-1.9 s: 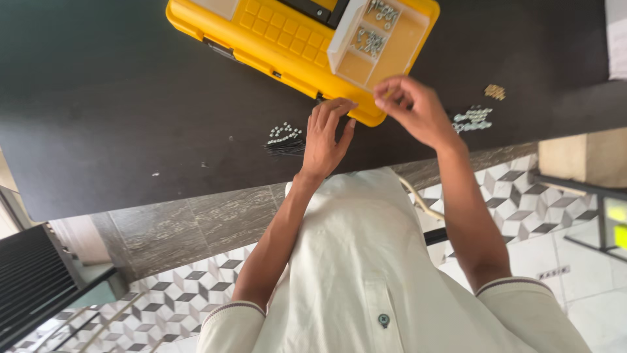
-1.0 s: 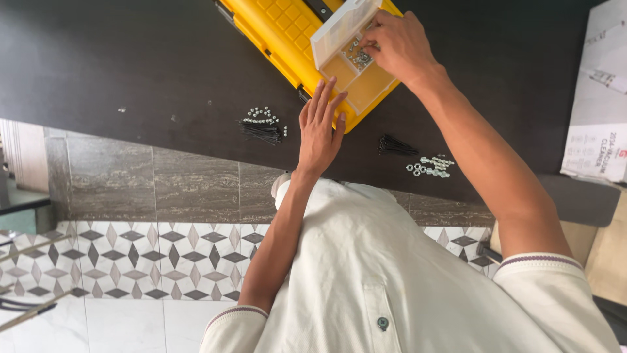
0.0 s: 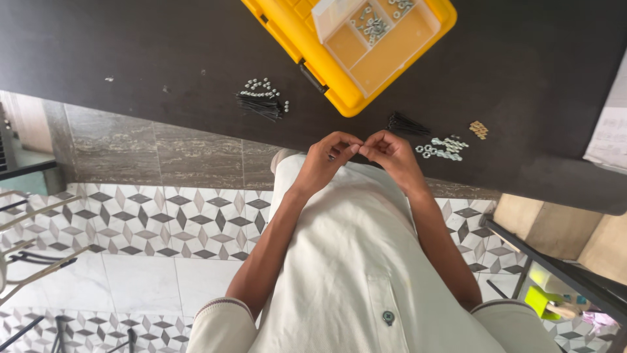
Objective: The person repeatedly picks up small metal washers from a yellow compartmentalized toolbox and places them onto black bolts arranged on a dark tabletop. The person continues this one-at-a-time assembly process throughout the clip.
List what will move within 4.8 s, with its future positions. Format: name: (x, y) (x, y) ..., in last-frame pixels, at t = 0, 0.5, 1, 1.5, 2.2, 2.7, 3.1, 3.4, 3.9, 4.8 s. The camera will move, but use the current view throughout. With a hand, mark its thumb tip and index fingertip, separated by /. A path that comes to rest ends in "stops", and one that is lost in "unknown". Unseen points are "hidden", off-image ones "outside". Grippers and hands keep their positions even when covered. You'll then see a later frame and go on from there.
small silver screw: (361, 145) (330, 148) (302, 146) (287, 138) (297, 125) (297, 122) (297, 122) (288, 117) stops
left hand: (356, 148)/(359, 142) (323, 150)/(324, 145) (295, 149)/(297, 146) (279, 148)/(280, 138) (276, 154)/(283, 132) (276, 154)/(284, 132) (276, 154)/(286, 133) (279, 150)/(286, 131) (295, 131)/(301, 125) (363, 72)/(362, 56)
right hand: (364, 150)/(365, 146) (332, 155)/(331, 147) (298, 151)/(299, 145) (282, 139)/(285, 133) (291, 125)/(294, 123) (291, 124)/(296, 122) (292, 125)/(298, 122) (292, 127)/(298, 117) (331, 116)/(328, 107) (372, 30)/(368, 19)

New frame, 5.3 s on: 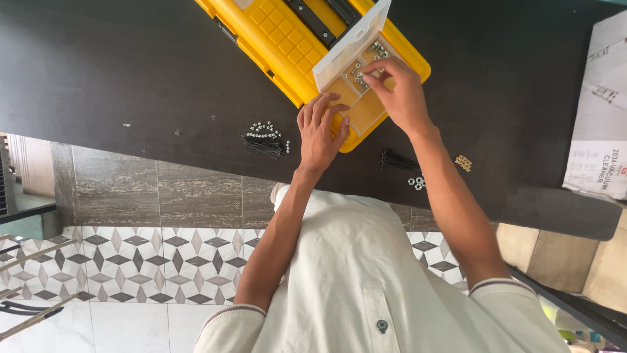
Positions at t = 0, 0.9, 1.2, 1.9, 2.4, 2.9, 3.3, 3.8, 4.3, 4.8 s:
small silver screw: (362, 75) (295, 187) (267, 194) (250, 185) (256, 174) (265, 164) stops
left hand: (347, 119)/(345, 107) (304, 188)/(304, 183) (281, 192)/(281, 188) (262, 187)/(264, 183) (269, 177)/(270, 170) (275, 187)/(277, 167) (275, 186)/(278, 164) (277, 187)/(280, 164) (278, 187)/(282, 166) (283, 168)/(290, 156)
right hand: (364, 78)/(367, 70) (315, 188)/(315, 183) (288, 196)/(289, 191) (269, 187)/(275, 184) (274, 177)/(278, 172) (282, 169)/(284, 165) (282, 166)/(285, 163) (283, 165)/(287, 161) (287, 167)/(290, 161) (311, 169)/(309, 162)

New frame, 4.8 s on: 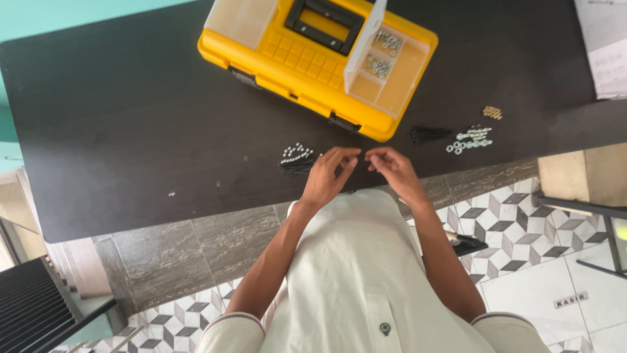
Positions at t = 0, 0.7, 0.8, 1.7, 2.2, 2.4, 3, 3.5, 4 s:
small silver screw: hidden hidden hidden (383, 70) (399, 110) (398, 115) (399, 115) (390, 119) (370, 129)
left hand: (356, 162)/(358, 150) (382, 77)/(378, 76) (383, 77)/(379, 73) (384, 71)/(378, 66) (400, 114)/(393, 115) (397, 118)/(392, 117) (399, 119)/(393, 118) (390, 123)/(385, 123) (369, 134)/(366, 132)
right hand: (373, 159)/(368, 155) (393, 103)/(393, 92) (395, 106)/(392, 96) (402, 109)/(397, 102) (591, 170)/(567, 153) outside outside outside outside/(583, 249)

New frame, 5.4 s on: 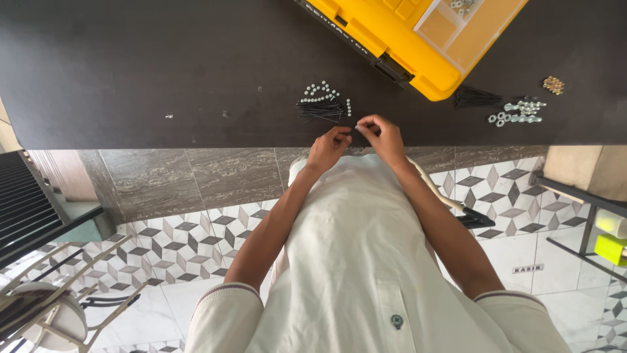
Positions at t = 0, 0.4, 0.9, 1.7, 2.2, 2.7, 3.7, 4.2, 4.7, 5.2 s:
small silver screw: (357, 126) (361, 112) stops
small silver screw: hidden hidden hidden hidden hidden hidden hidden outside (499, 54) (442, 114)
left hand: (349, 139)/(348, 130) (349, 149)/(351, 126) (349, 148)/(354, 124) (349, 145)/(355, 121) (355, 144)/(354, 130) (402, 81)/(398, 68) (462, 40)/(460, 12) (460, 44)/(461, 12) (461, 68)/(450, 43) (444, 120)/(438, 111)
right hand: (358, 128)/(361, 123) (362, 115)/(365, 110) (361, 116)/(362, 112) (368, 122)/(369, 113) (390, 129)/(386, 120) (469, 76)/(458, 70) outside outside (507, 57)/(495, 48) (447, 115)/(441, 110)

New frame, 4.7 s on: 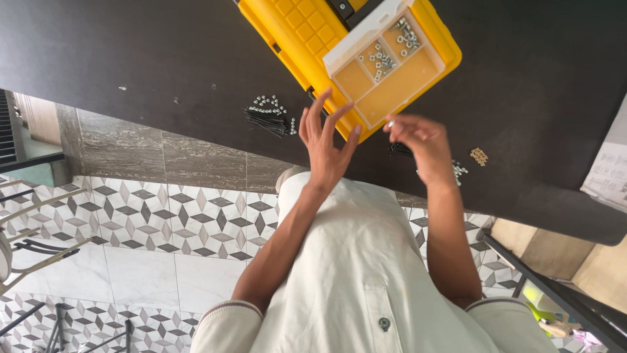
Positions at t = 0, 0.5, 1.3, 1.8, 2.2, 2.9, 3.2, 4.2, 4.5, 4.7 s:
small silver screw: (390, 125) (345, 162) (310, 162) (294, 157) (300, 143) stops
left hand: (358, 127)/(349, 105) (341, 167)/(339, 158) (311, 163)/(308, 166) (287, 160)/(288, 157) (280, 168)/(282, 158) (283, 171)/(287, 155) (283, 171)/(288, 154) (289, 170)/(298, 147) (291, 170)/(299, 147) (295, 171)/(298, 146)
right hand: (394, 128)/(390, 118) (352, 163)/(349, 157) (316, 166)/(313, 161) (299, 159)/(300, 154) (302, 145)/(305, 141) (299, 144)/(299, 138) (301, 146)/(301, 137) (301, 145)/(305, 140) (303, 147)/(307, 142) (309, 150)/(310, 143)

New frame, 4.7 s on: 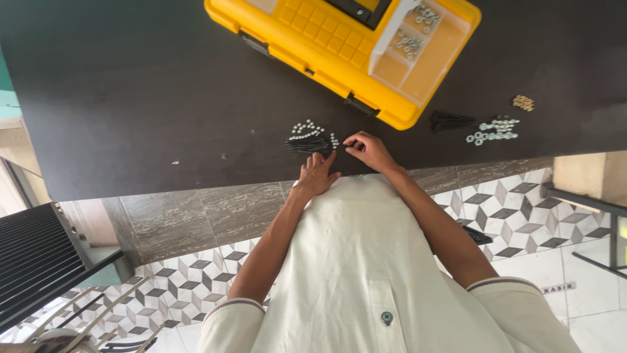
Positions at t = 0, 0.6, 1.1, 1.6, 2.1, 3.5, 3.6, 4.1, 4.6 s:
small silver screw: hidden hidden hidden hidden hidden (465, 39) (465, 54) (411, 152) (348, 170)
left hand: (339, 176)/(334, 152) (375, 139)/(372, 132) (462, 35)/(458, 23) (459, 11)/outside (443, 14)/outside (466, 45)/(453, 43) (468, 57)/(454, 59) (413, 156)/(407, 155) (348, 178)/(344, 171)
right hand: (348, 150)/(347, 144) (388, 149)/(384, 147) (480, 55)/(473, 54) (469, 22)/(474, 5) (465, 25)/(470, 6) (468, 52)/(471, 38) (465, 66)/(466, 54) (417, 153)/(416, 148) (352, 170)/(351, 166)

